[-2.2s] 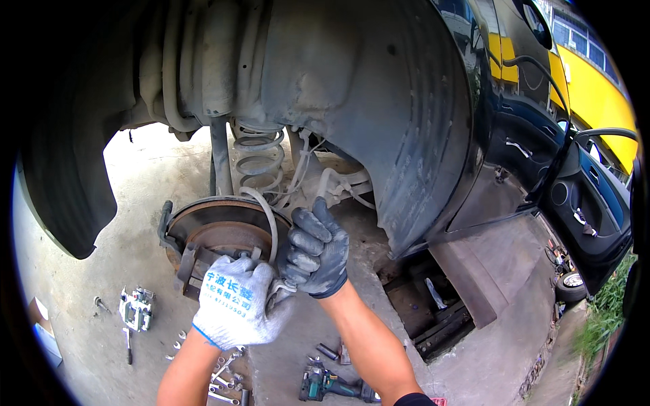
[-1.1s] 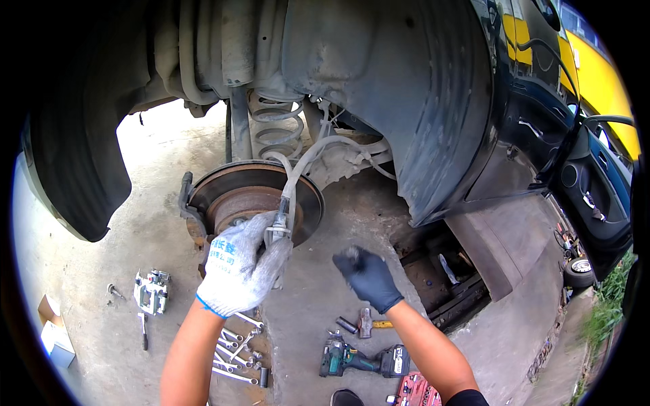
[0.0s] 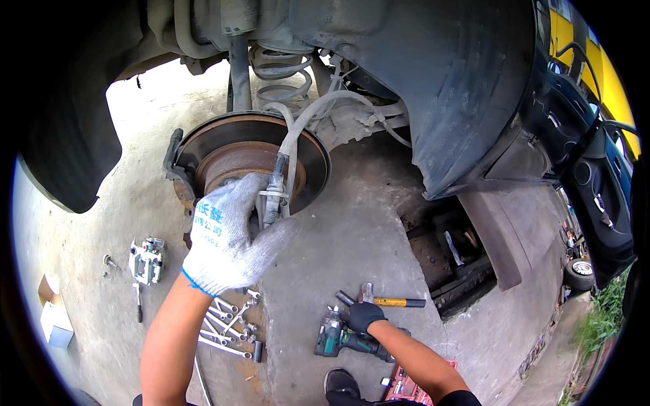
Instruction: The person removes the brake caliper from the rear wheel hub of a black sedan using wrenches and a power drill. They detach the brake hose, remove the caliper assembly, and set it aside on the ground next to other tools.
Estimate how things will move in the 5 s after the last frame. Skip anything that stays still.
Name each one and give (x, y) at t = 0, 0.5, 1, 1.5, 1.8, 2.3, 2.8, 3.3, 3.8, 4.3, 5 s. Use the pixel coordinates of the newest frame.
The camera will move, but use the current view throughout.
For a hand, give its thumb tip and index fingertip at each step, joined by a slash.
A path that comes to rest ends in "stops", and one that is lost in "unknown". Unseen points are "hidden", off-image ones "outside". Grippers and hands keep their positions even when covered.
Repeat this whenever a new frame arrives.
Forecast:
old grey brake caliper: (254, 218) (260, 225) (271, 224) (274, 224) (283, 223) (284, 231) (284, 231) (286, 232) (296, 237) (293, 231) (287, 221)
grey parking brake cable: (317, 105) (318, 104) (320, 100) (320, 96) (328, 97) (328, 97) (327, 98) (330, 99) (339, 97) stops
black-handled socket driver: (348, 317) (195, 261) (334, 226) (324, 231) (326, 234) (333, 238) (341, 238) (338, 242) (335, 252) (339, 259) (284, 268)
left hand: (284, 224)/(278, 194) (288, 239)/(281, 192) (302, 232)/(281, 205) (312, 235)/(284, 208) (317, 234)/(288, 213) (322, 238)/(286, 220) (322, 238)/(285, 223) (322, 243)/(290, 222) (323, 253)/(296, 226) (314, 247)/(296, 212) (301, 237)/(296, 206)
right hand: (348, 321)/(354, 316) (352, 305)/(351, 292) (371, 253)/(343, 214) (364, 258)/(345, 217) (368, 260)/(348, 224) (368, 260)/(352, 232) (367, 259)/(353, 236) (369, 267)/(360, 247) (368, 280)/(358, 254) (351, 291)/(352, 250) (300, 287)/(283, 282)

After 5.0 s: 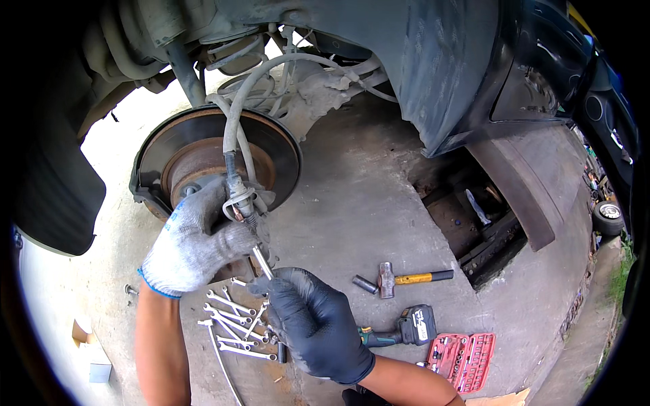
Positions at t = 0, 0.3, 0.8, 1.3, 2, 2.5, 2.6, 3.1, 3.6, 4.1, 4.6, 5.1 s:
old grey brake caliper: (244, 218) (239, 215) (307, 216) (283, 218) (288, 234) (340, 222) (338, 223) (339, 230) (346, 238) (330, 246) (323, 250) (331, 243)
grey parking brake cable: (264, 68) (262, 70) (271, 71) (278, 77) (269, 61) (284, 40) (281, 47) (282, 48) (293, 54) (299, 57) (288, 60) (291, 64)
black-handled socket driver: (266, 269) (261, 261) (347, 288) (357, 273) (311, 261) (402, 191) (395, 187) (395, 196) (421, 232) (366, 244) (363, 244) (358, 255)
left hand: (259, 234)/(255, 199) (243, 221)/(243, 190) (295, 222)/(291, 188) (310, 237)/(297, 206) (299, 218)/(283, 187) (324, 172)/(339, 141) (323, 182)/(336, 160) (333, 190)/(325, 159) (337, 198)/(315, 169) (303, 204)/(288, 171) (284, 192)/(295, 176) (287, 204)/(290, 182)
right hand: (273, 290)/(259, 286) (268, 282)/(264, 278) (348, 324)/(351, 297) (365, 302)/(363, 281) (333, 257)/(333, 223) (373, 212)/(389, 185) (371, 212)/(391, 190) (364, 223)/(375, 203) (424, 263)/(425, 229) (386, 287)/(385, 239) (387, 273)/(371, 240) (367, 274)/(357, 238)

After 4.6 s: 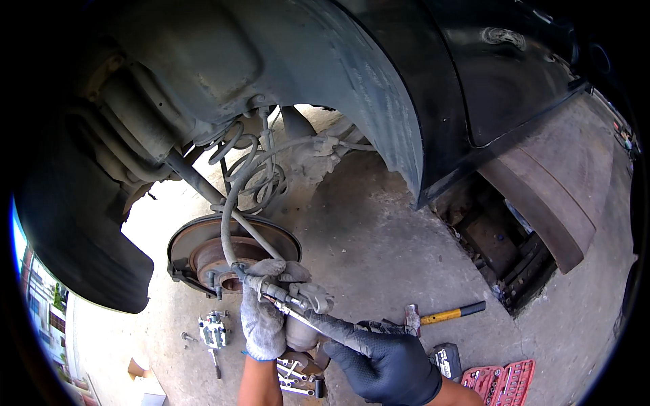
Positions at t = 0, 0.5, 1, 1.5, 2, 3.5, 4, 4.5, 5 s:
old grey brake caliper: (302, 320) (304, 315) (304, 315) (295, 315) (286, 311) (283, 291) (267, 314) (266, 289) (266, 289)
grey parking brake cable: (247, 167) (250, 172) (255, 169) (257, 174) (260, 179) (276, 173) (269, 177) (235, 160) (237, 151)
black-handled socket driver: (310, 325) (305, 333) (328, 337) (331, 328) (310, 324) hidden hidden hidden hidden
left hand: (263, 281)/(277, 263) (260, 294)/(274, 267) (280, 311)/(287, 267) (280, 305)/(290, 288) (295, 314)/(283, 292) (340, 267)/(339, 258) (332, 300)/(332, 299) (327, 304)/(328, 296) (310, 304)/(302, 291)
right hand: (332, 347)/(318, 321) (313, 347)/(305, 321) (348, 356)/(337, 328) (345, 340)/(328, 314) (333, 337)/(315, 312) (240, 234)/(255, 246) (210, 187)/(215, 191) (251, 174)/(255, 181) (328, 213)/(349, 194)

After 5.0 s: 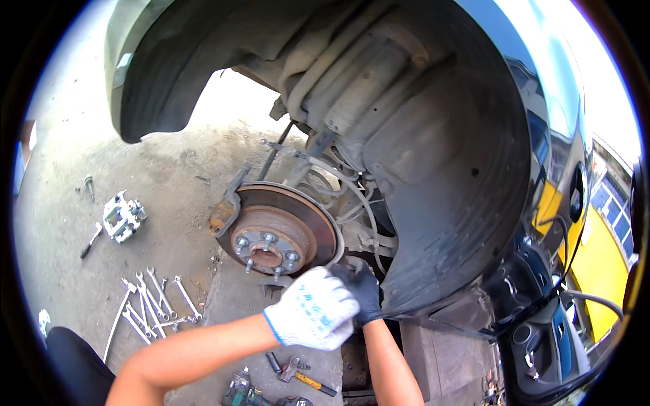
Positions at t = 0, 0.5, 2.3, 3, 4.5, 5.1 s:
left hand: (342, 322)/(349, 313) (356, 322)/(360, 313) (206, 219)/(194, 207) (204, 220)/(200, 215) (220, 209)/(211, 202) (216, 207)/(207, 201)
right hand: (338, 268)/(349, 268) (314, 237)/(343, 213) (278, 196)/(300, 196) stops

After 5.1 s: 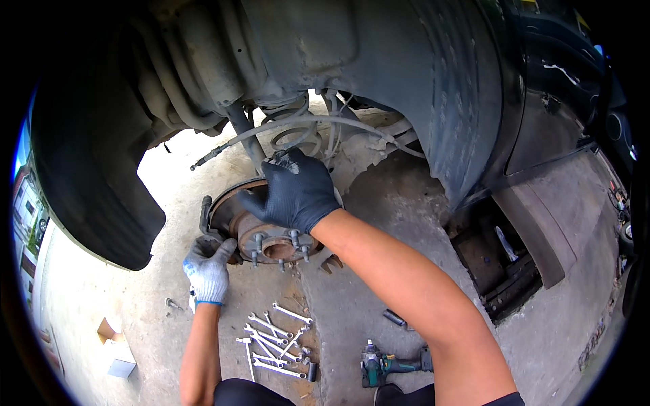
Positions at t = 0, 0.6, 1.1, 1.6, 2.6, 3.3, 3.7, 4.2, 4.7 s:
black-handled socket driver: hidden hidden (420, 298) (347, 312) (200, 260) (216, 243) (218, 236) (222, 234) (216, 249)
left hand: (230, 242)/(222, 244) (221, 250)/(214, 244) (220, 253)/(215, 245) (277, 336)/(270, 322) (198, 266)/(192, 270) (210, 250)/(205, 249) (214, 243)/(207, 240) (217, 243)/(209, 238) (215, 256)/(206, 256)
right hand: (247, 195)/(273, 179) (249, 198)/(269, 171) (424, 307)/(417, 294) (355, 326)/(358, 320) (227, 250)/(229, 217) (225, 250)/(225, 218) (230, 249)/(226, 204) (229, 246)/(226, 205) (226, 244)/(224, 214)

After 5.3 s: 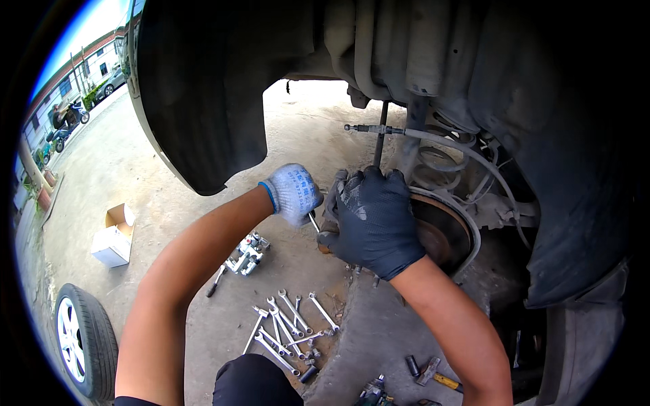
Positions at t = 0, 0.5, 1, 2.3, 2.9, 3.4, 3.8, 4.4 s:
black-handled socket driver: (310, 216) (295, 240) (318, 227) (352, 337) (302, 276) (235, 322) (227, 288) (301, 221)
rusty brake pad: (326, 242) (316, 237) (335, 237) (364, 373) stops
left hand: (305, 217)/(299, 203) (316, 255)/(305, 237) (334, 244)/(313, 236) (358, 342)/(351, 342) (314, 280)/(317, 291) (237, 329)/(235, 330) (222, 296)/(224, 294) (291, 222)/(295, 221)
right hand: (332, 229)/(348, 204) (336, 238)/(345, 206) (360, 210)/(384, 187) (368, 207)/(393, 186) (370, 205)/(390, 180) (371, 201)/(390, 184) (375, 204)/(391, 194) (374, 205)/(401, 196)

